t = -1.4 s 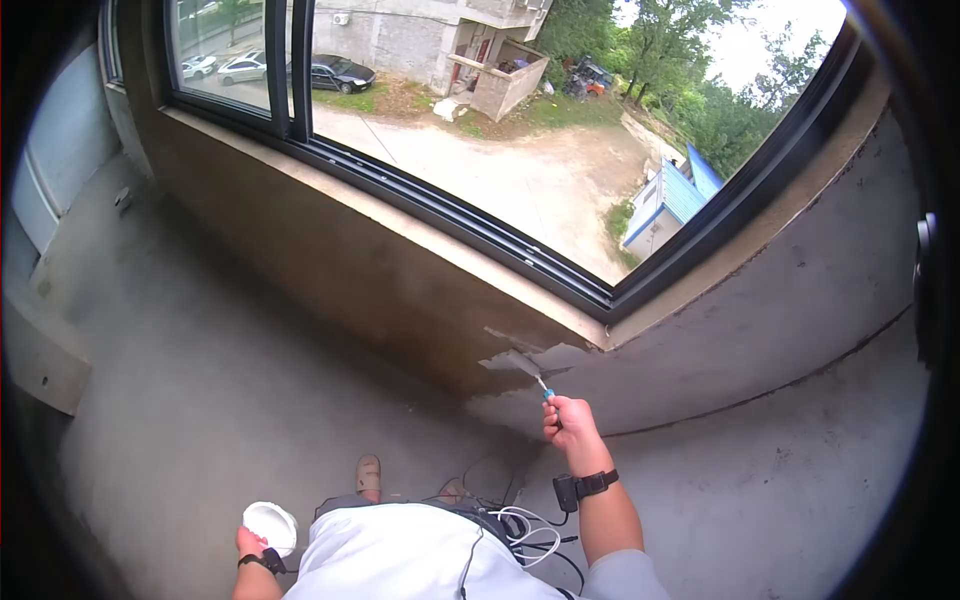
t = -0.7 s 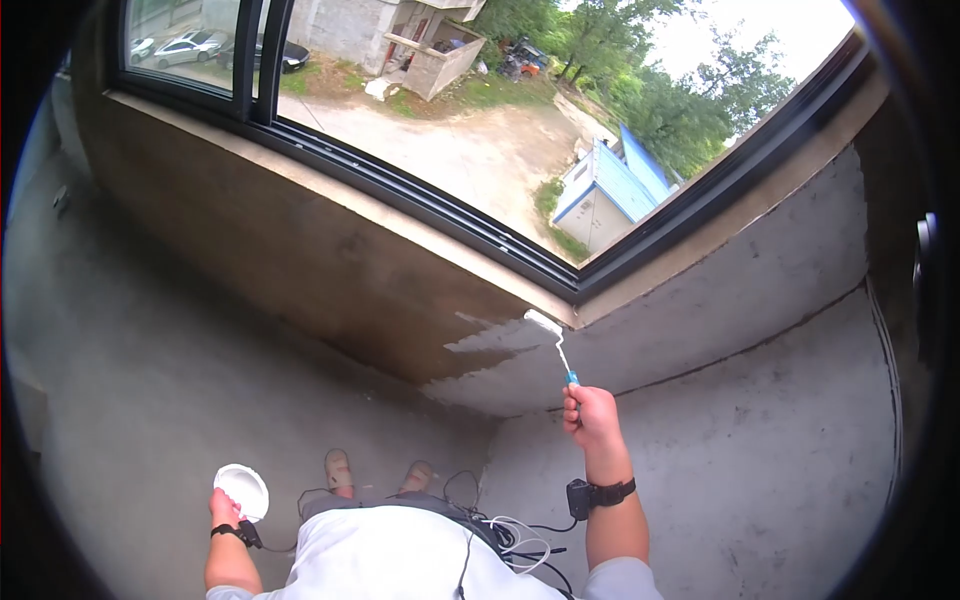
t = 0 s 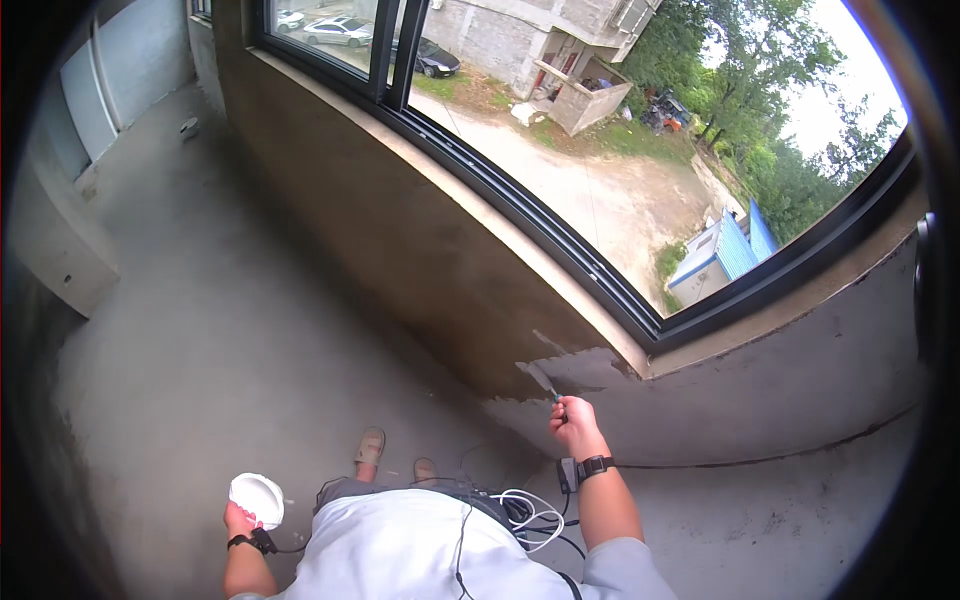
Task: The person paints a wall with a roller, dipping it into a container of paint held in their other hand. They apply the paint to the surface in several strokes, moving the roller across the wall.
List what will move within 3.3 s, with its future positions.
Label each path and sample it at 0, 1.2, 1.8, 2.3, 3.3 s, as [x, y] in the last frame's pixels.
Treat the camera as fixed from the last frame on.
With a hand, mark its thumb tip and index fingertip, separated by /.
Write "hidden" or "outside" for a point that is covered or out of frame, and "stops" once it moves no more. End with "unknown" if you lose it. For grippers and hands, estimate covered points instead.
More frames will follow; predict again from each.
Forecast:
small paint roller with blue handle: [549, 388] [573, 416] [620, 430] [603, 424] [538, 414]
white paint container: [257, 499] [289, 574] [282, 543] [285, 560] outside
left hand: [234, 500]/[241, 505] [268, 581]/[274, 585] [255, 543]/[261, 548] [261, 562]/[268, 566] outside
right hand: [563, 398]/[565, 402] [579, 430]/[584, 433] [626, 456]/[626, 460] [608, 437]/[609, 442] [550, 406]/[555, 406]

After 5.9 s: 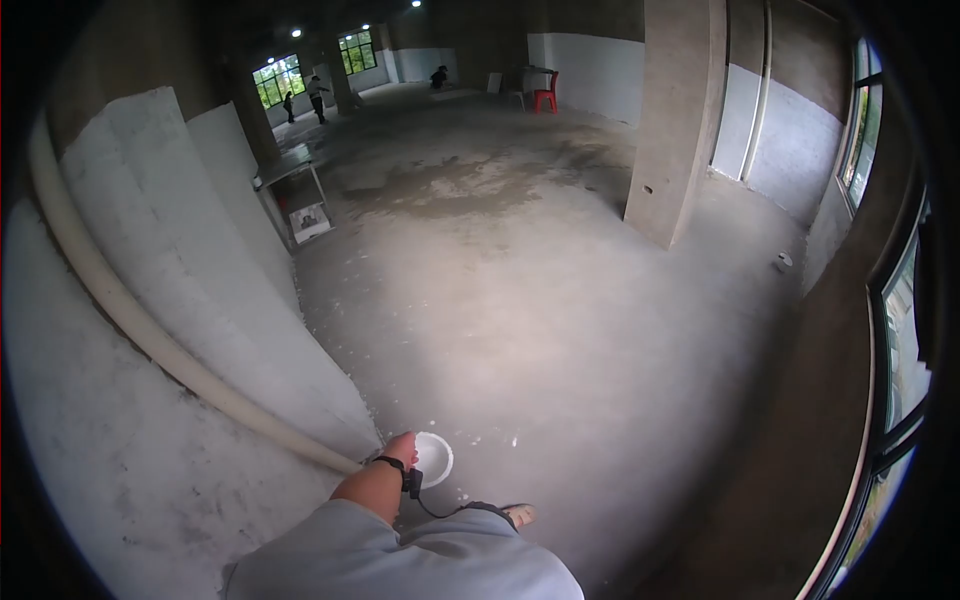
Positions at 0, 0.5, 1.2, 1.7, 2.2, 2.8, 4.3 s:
white paint container: hidden hidden [445, 452] [496, 445] [566, 451] [609, 486] [652, 502]

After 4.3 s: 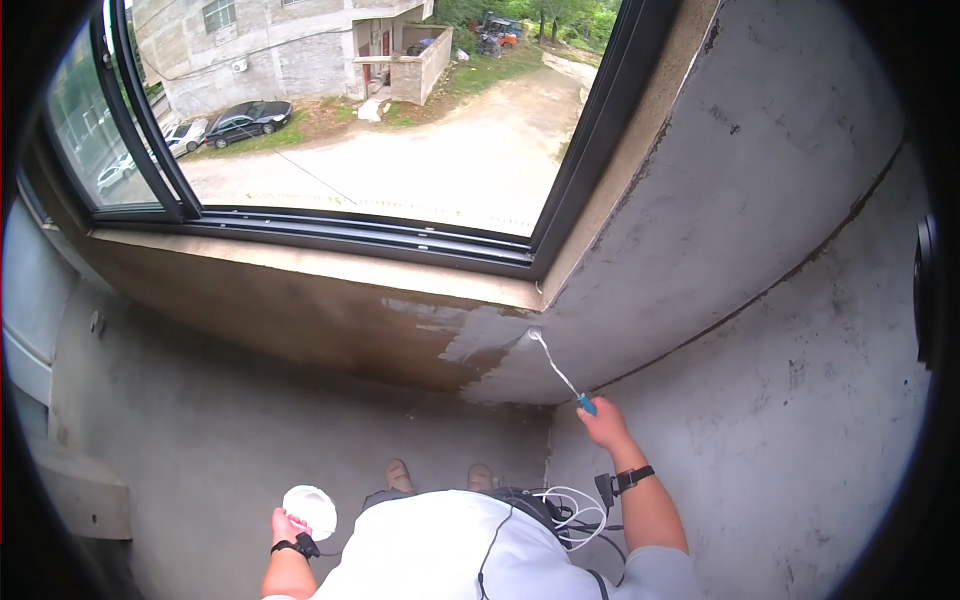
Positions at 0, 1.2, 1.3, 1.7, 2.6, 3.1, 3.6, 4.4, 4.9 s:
small paint roller with blue handle: [552, 366] [491, 362] [504, 365] [557, 412] [585, 477] [572, 456] [562, 454] [510, 395] [497, 378]
white paint container: [309, 511] [319, 563] [316, 557] [308, 518] [318, 492] [310, 495] [316, 528] [326, 572] [330, 589]
left hand: [286, 510]/[292, 518] [291, 561]/[298, 564] [288, 551]/[296, 554] [290, 514]/[299, 517] [293, 487]/[297, 492] [286, 488]/[293, 496] [291, 522]/[298, 527] [302, 577]/[311, 580] outside
right hand: [583, 411]/[591, 407] [532, 395]/[543, 391] [541, 401]/[553, 397] [580, 444]/[589, 442] [576, 507]/[576, 515] [568, 488]/[569, 497] [562, 486]/[565, 493] [526, 437]/[535, 444] [516, 413]/[528, 419]

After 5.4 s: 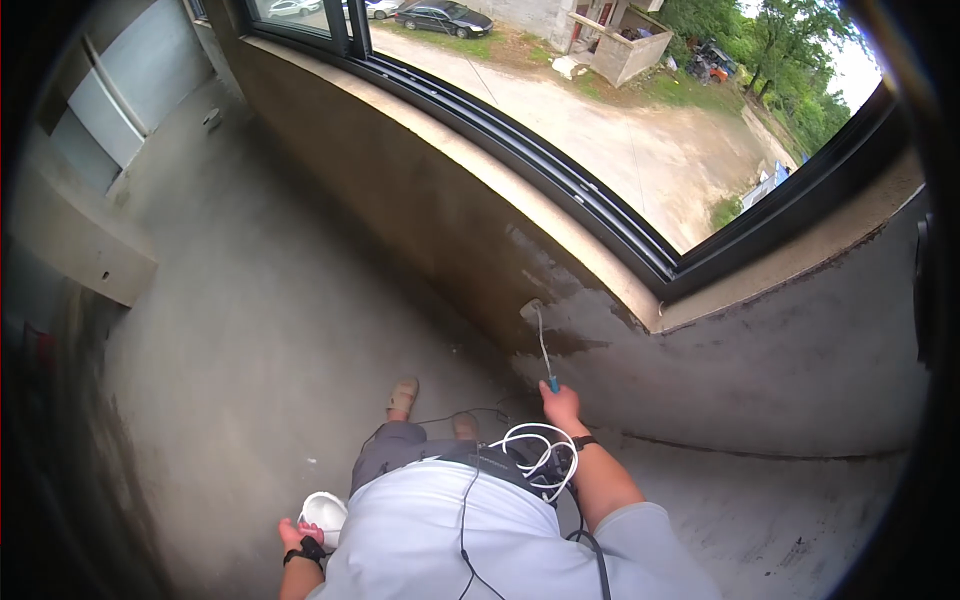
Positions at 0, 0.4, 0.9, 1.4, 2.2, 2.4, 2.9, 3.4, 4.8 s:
small paint roller with blue handle: [542, 339] [527, 323] [565, 361] [579, 381] [520, 326] [527, 335] [569, 377] [554, 365] [580, 392]
white paint container: [322, 519] [341, 551] [350, 540] [328, 513] [331, 550] [330, 553] [321, 525] [324, 521] [316, 490]
left hand: [289, 518]/[301, 524] [317, 561]/[329, 564] [321, 550]/[331, 553] [297, 524]/[309, 527] [304, 562]/[315, 564] [304, 561]/[314, 565] [292, 537]/[302, 540] [293, 535]/[306, 538] [286, 500]/[296, 508]
right hand: [545, 383]/[554, 396] [534, 371]/[542, 378] [571, 406]/[577, 410] [579, 426]/[580, 437] [530, 365]/[540, 376] [536, 374]/[546, 383] [574, 417]/[581, 423] [561, 403]/[571, 410] [582, 441]/[584, 444]

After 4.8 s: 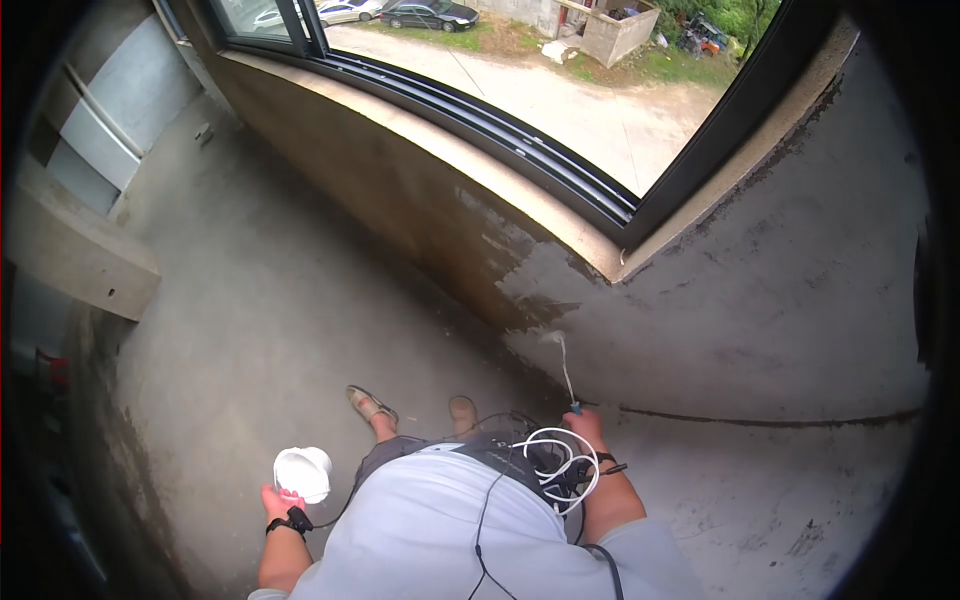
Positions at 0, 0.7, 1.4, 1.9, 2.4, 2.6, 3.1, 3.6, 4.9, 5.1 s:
small paint roller with blue handle: [564, 364] [528, 317] [553, 337] [539, 331] [514, 316] [532, 329] [565, 354] [569, 357] [571, 347] [553, 331]
white paint container: [302, 474] [318, 518] [313, 522] [308, 519] [330, 544] [331, 542] [312, 503] [315, 496] [316, 512] [313, 506]
left hand: [273, 484]/[283, 491] [290, 522]/[300, 525] [290, 529]/[294, 533] [288, 530]/[292, 528] [303, 551]/[310, 551] [304, 547]/[312, 548] [287, 513]/[296, 512] [287, 506]/[298, 505] [293, 521]/[301, 522] [288, 514]/[298, 514]
right hand: [568, 417]/[572, 420] [535, 362]/[543, 373] [556, 389]/[562, 392] [543, 372]/[549, 380] [520, 359]/[528, 366] [537, 372]/[544, 378] [569, 405]/[573, 410] [566, 405]/[569, 410] [573, 393]/[578, 405] [559, 377]/[568, 391]

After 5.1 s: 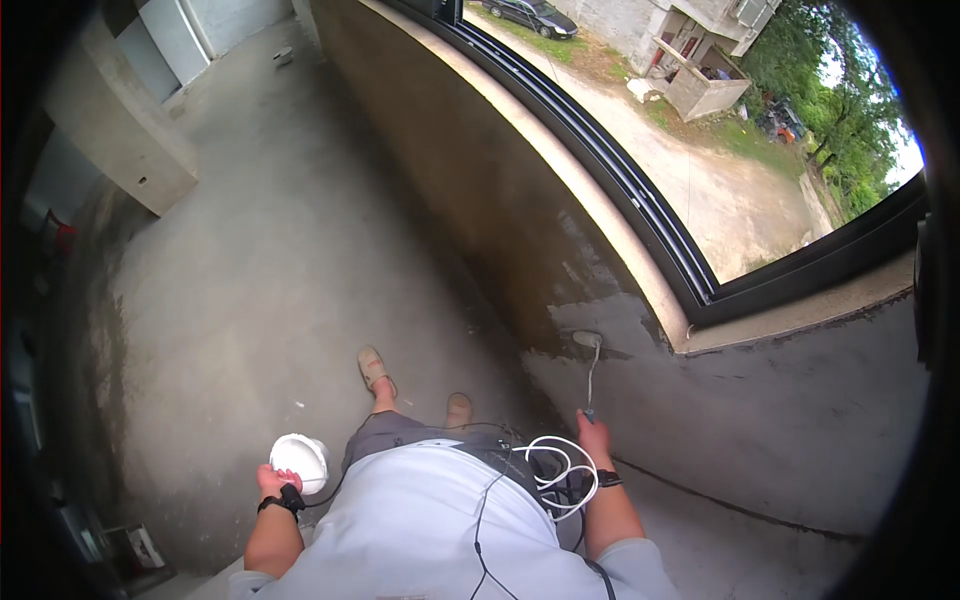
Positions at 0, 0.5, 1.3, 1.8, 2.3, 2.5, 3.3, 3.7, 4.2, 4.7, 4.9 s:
small paint roller with blue handle: [591, 367] [577, 333] [607, 394] [599, 343] [594, 326] [594, 329] [579, 351] [584, 349] [613, 358] [638, 367] [644, 374]
white paint container: [298, 463] [301, 469] [309, 418] [299, 386] [295, 439] [299, 457] [288, 470] [280, 473] [289, 481] stops
left hand: [270, 465]/[280, 468] [270, 465]/[279, 469] [280, 408]/[288, 413] [272, 380]/[280, 386] [267, 431]/[276, 437] [268, 451]/[278, 457] [262, 471]/[271, 476] [257, 469]/[266, 475] [268, 479]/[277, 481] [268, 474]/[277, 479] [268, 471]/[278, 476]
right hand: [583, 412]/[585, 427] [574, 378]/[576, 394] [588, 440]/[586, 448] [584, 394]/[585, 412] [582, 377]/[583, 394] [582, 380]/[582, 396] [586, 407]/[591, 415] [588, 416]/[593, 426] [611, 426]/[616, 436] [624, 435]/[619, 452] [627, 440]/[617, 458]

